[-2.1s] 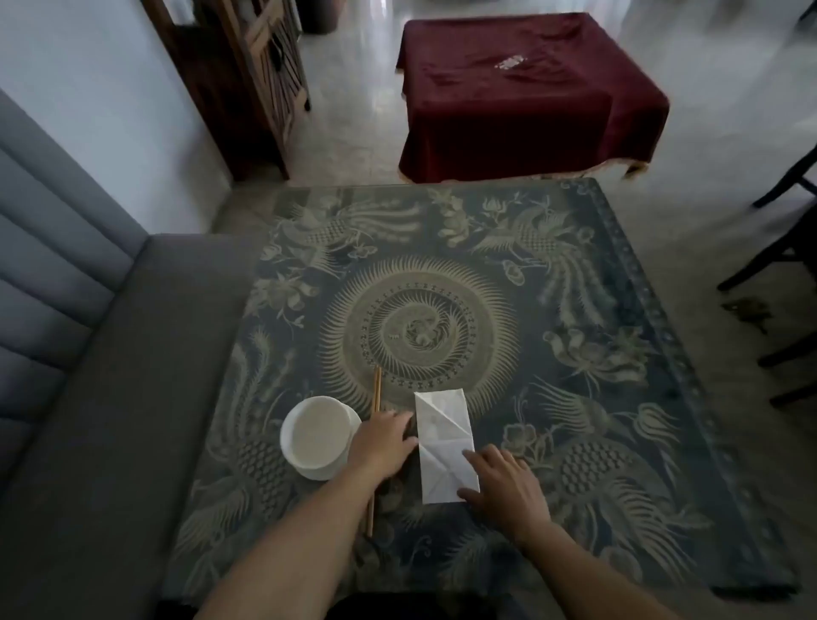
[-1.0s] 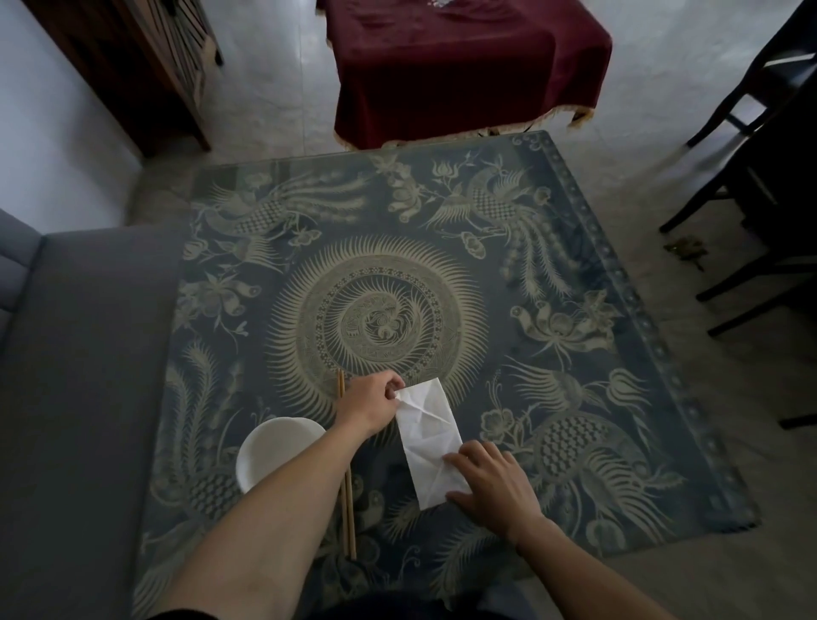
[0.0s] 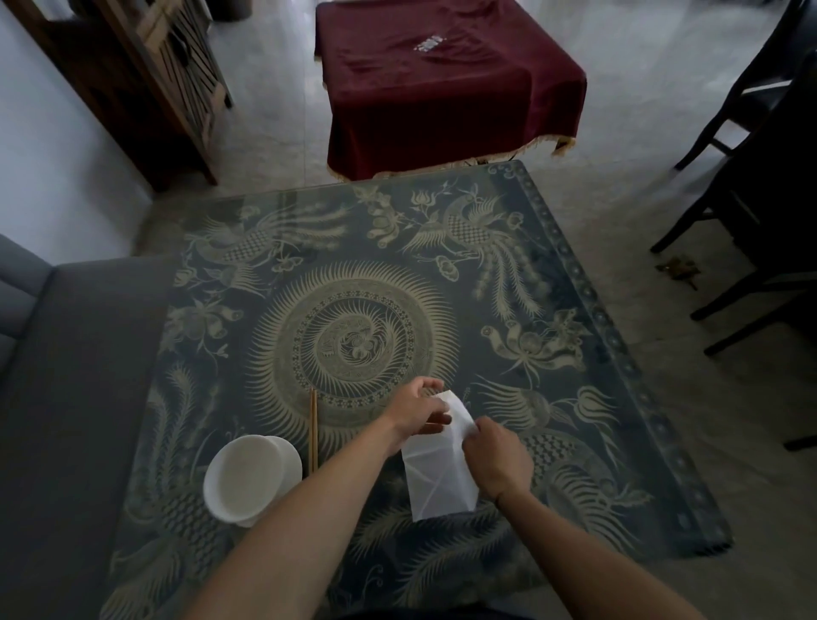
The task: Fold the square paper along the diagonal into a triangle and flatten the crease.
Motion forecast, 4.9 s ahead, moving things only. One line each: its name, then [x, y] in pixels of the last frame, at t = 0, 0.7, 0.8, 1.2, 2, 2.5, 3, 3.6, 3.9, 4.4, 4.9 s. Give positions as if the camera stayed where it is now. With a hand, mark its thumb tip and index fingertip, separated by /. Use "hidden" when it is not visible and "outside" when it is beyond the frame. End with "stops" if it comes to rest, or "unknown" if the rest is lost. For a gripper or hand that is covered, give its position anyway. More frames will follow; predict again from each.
white paper napkin: [439, 460] [467, 457] stops
left hand: [444, 407]/[442, 391] [416, 485]/[426, 447] [413, 487]/[424, 450] [428, 480]/[434, 444] [463, 467]/[450, 425] [460, 458]/[445, 418] [430, 453]/[413, 411] [483, 461]/[487, 423] [457, 427]/[460, 392] [422, 407]/[420, 372] [416, 416]/[418, 411]
right hand: [476, 432]/[477, 439] [513, 444]/[516, 418] [513, 446]/[518, 420] [490, 458]/[498, 423] [469, 469]/[475, 424] [466, 459]/[481, 420] [483, 458]/[506, 414] [472, 511]/[492, 462] [494, 528]/[512, 480] [511, 526]/[527, 481] [516, 503]/[520, 499]

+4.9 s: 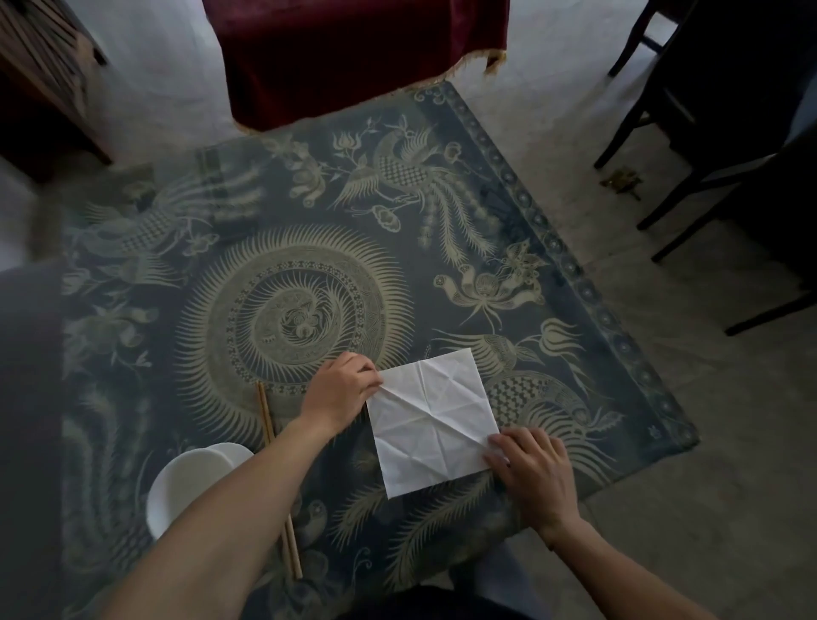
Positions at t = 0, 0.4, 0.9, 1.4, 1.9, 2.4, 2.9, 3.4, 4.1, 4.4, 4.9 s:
white paper napkin: [433, 421] [433, 421] [434, 421] [439, 422] [437, 422] [443, 405] [430, 445] [427, 437] [435, 428] [433, 432] [429, 437]
left hand: [378, 387]/[379, 382] [380, 386]/[377, 381] [380, 383]/[380, 380] [378, 389]/[379, 388] [373, 392]/[372, 391] [378, 373]/[380, 372] [373, 388]/[373, 389] [384, 370]/[381, 374] [430, 454]/[435, 414] [428, 446]/[429, 402] [383, 395]/[375, 352]
right hand: [493, 454]/[498, 448] [493, 461]/[497, 455] [497, 460]/[501, 455] [502, 449]/[505, 446] [509, 439]/[512, 437] [521, 416]/[521, 413] [507, 446]/[505, 444] [499, 444]/[504, 432] [434, 472]/[456, 425] [442, 480]/[463, 429] [501, 485]/[524, 444]

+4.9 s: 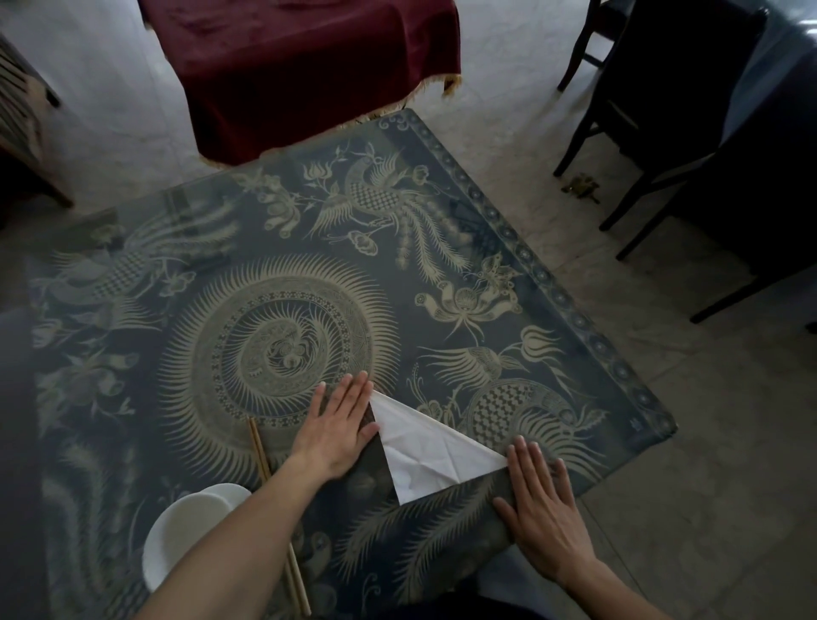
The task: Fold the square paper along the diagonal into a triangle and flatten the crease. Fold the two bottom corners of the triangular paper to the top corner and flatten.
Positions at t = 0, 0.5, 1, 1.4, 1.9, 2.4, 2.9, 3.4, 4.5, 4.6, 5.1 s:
white paper napkin: [425, 454] [424, 445] [417, 454] [418, 454] [421, 453] [420, 454] [414, 450] [400, 442] [418, 453] stops
left hand: [376, 417]/[365, 376] [414, 535]/[411, 482] [384, 538]/[394, 501] [376, 411]/[371, 388] [373, 398]/[375, 392] [376, 409]/[378, 400] [381, 403]/[388, 394] [402, 386]/[405, 385] [430, 471]/[435, 467] [435, 472]/[439, 470] [447, 477]/[448, 476]
right hand: [500, 493]/[517, 450] [450, 518]/[453, 463] [482, 503]/[482, 458] [472, 492]/[479, 444] [450, 507]/[444, 454] [450, 526]/[447, 471] [430, 496]/[424, 442] [413, 491]/[411, 442] [483, 531]/[466, 496] [483, 529]/[466, 494] [508, 545]/[478, 505]

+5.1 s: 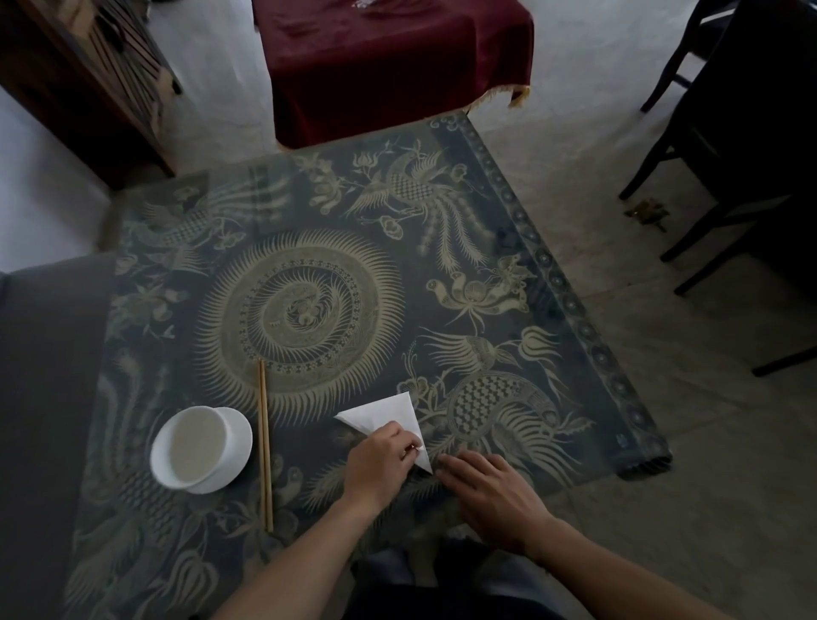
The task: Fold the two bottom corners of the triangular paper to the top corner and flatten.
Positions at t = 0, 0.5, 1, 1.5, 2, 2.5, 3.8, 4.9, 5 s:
white paper napkin: [394, 423] [398, 428] [398, 429] [398, 433] [400, 438] [395, 437] [394, 437] [391, 443] [388, 441]
left hand: [417, 445]/[419, 445] [423, 457]/[422, 456] [423, 482]/[421, 471] [417, 483]/[416, 476] [394, 446]/[390, 425] [394, 466]/[388, 415] [386, 464]/[384, 416] [390, 463]/[384, 413] [379, 463]/[372, 414]
right hand: [460, 520]/[441, 478] [461, 520]/[442, 477] [461, 521]/[442, 480] [462, 523]/[441, 481] [432, 462]/[425, 419] [400, 460]/[403, 407] [404, 489]/[408, 437] [393, 467]/[401, 409] [395, 468]/[402, 408]

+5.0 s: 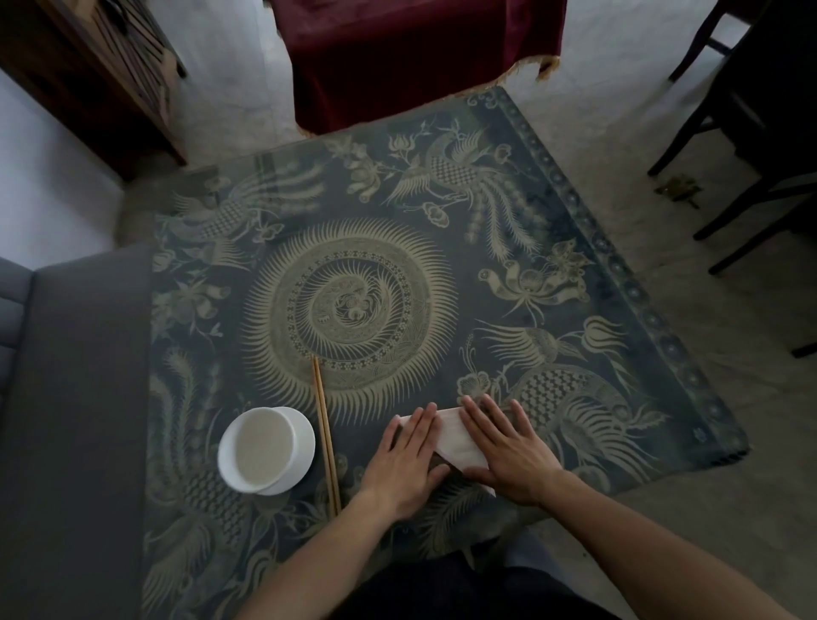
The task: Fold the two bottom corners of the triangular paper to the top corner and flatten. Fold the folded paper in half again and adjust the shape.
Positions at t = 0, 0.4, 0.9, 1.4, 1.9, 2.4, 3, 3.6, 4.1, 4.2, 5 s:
left hand: [448, 462]/[436, 412] [432, 456]/[414, 408] [462, 522]/[468, 462] [431, 420]/[419, 390] [432, 416]/[420, 410] [424, 397]/[422, 396] [443, 411]/[431, 367] [422, 425]/[409, 384] [424, 397]/[412, 378] [424, 399]/[413, 382] [441, 419]/[434, 411]
right hand: [465, 466]/[466, 404] [462, 472]/[466, 406] [478, 508]/[472, 405] [471, 482]/[462, 425] [471, 481]/[458, 426] [469, 478]/[460, 427] [467, 465]/[464, 416] [464, 458]/[466, 404] [467, 476]/[458, 429] [468, 478]/[458, 432] [463, 468]/[457, 422]

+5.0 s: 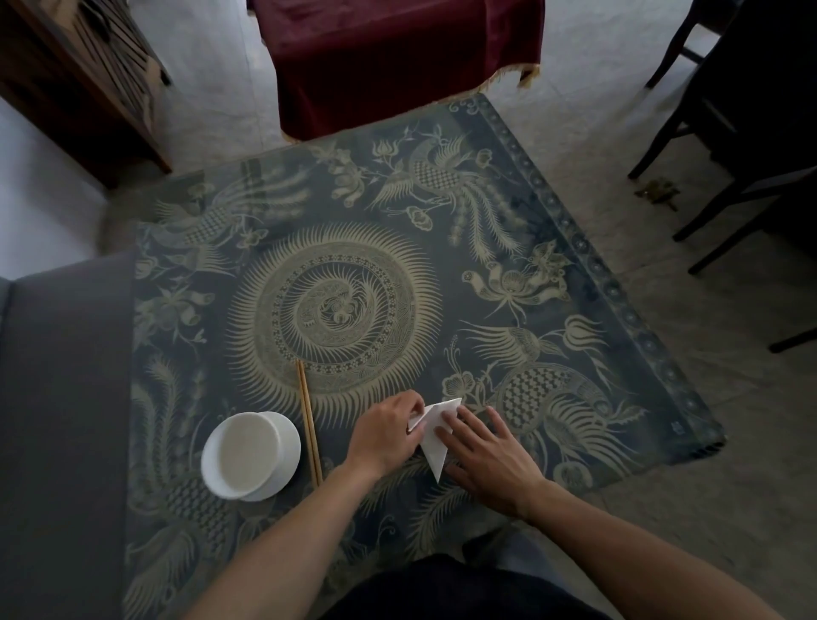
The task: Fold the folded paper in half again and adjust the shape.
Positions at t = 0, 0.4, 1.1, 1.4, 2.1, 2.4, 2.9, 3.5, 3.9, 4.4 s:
left hand: [426, 420]/[419, 412] [426, 437]/[430, 435] [433, 468]/[436, 442] [436, 487]/[437, 442] [421, 449]/[422, 425] [428, 452]/[432, 419] [417, 489]/[428, 433] [436, 464]/[442, 415] [433, 471]/[438, 420] [402, 480]/[415, 427]
right hand: [448, 468]/[443, 422] [448, 467]/[446, 421] [471, 475]/[454, 439] [477, 489]/[456, 459] [431, 450]/[441, 397] [428, 457]/[439, 401] [433, 466]/[466, 390] [432, 448]/[450, 387] [424, 460]/[453, 387] [420, 475]/[455, 385]

